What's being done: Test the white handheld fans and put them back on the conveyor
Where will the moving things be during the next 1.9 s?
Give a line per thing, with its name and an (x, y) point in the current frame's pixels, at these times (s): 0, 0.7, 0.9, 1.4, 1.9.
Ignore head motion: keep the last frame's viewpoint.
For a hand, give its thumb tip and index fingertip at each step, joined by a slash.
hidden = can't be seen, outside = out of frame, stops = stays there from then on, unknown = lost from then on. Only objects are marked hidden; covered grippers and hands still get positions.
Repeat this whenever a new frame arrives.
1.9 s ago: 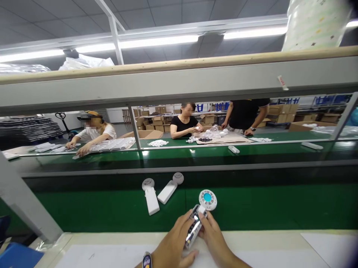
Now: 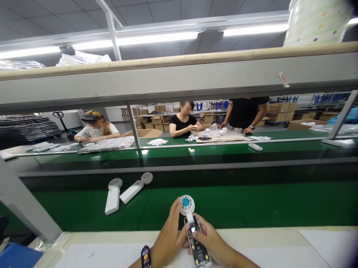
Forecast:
right hand: (190, 230)/(187, 214) (191, 244)/(184, 216) stops

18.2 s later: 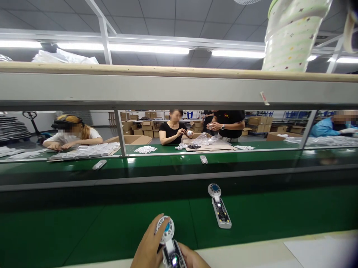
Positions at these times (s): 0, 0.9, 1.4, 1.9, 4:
white handheld fan with blue center: (170, 246) (169, 245) (169, 245) (173, 237) (173, 236)
left hand: (159, 242)/(169, 220) (157, 242)/(168, 219) (157, 242)/(169, 219) (163, 234)/(157, 212) (163, 235)/(166, 216)

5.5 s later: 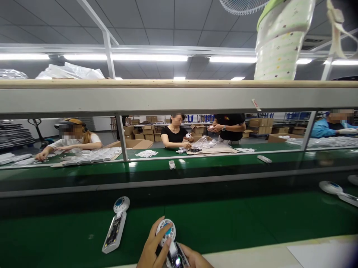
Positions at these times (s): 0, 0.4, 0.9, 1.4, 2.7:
white handheld fan with blue center: (172, 247) (172, 246) (172, 247) (175, 249) (177, 257)

